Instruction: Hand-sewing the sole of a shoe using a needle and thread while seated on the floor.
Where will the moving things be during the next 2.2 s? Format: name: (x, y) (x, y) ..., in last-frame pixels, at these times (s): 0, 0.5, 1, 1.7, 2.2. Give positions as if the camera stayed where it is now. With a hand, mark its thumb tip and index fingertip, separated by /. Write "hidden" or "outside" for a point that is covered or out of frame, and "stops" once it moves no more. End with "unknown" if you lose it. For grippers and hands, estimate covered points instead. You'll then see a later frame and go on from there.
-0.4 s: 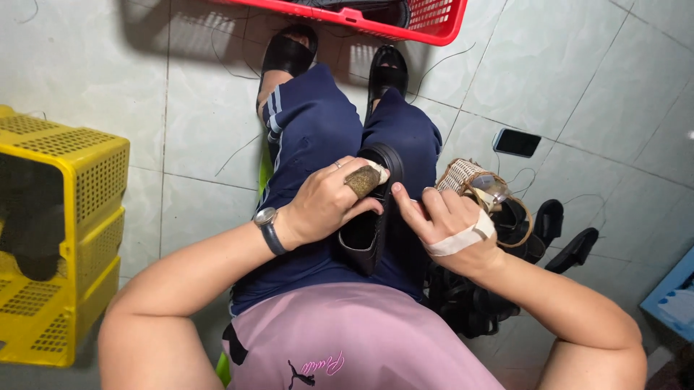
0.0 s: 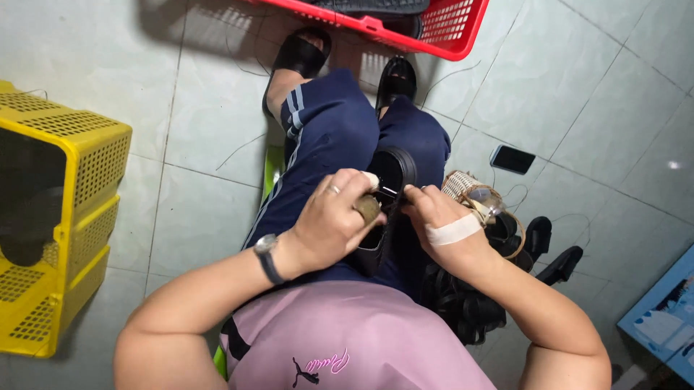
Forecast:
sewing awl needle: (395, 194) (399, 193) (423, 219) hidden hidden
dark sewing thread: hidden hidden (408, 205) (389, 218) (367, 175)
left hand: (391, 215)/(370, 211) (384, 198)/(383, 177) (394, 209)/(383, 183) (386, 224)/(396, 172) (306, 146)/(320, 101)
right hand: (407, 206)/(404, 187) (405, 199)/(403, 187) (427, 227)/(418, 198) (388, 220)/(387, 214) (646, 187)/(636, 181)

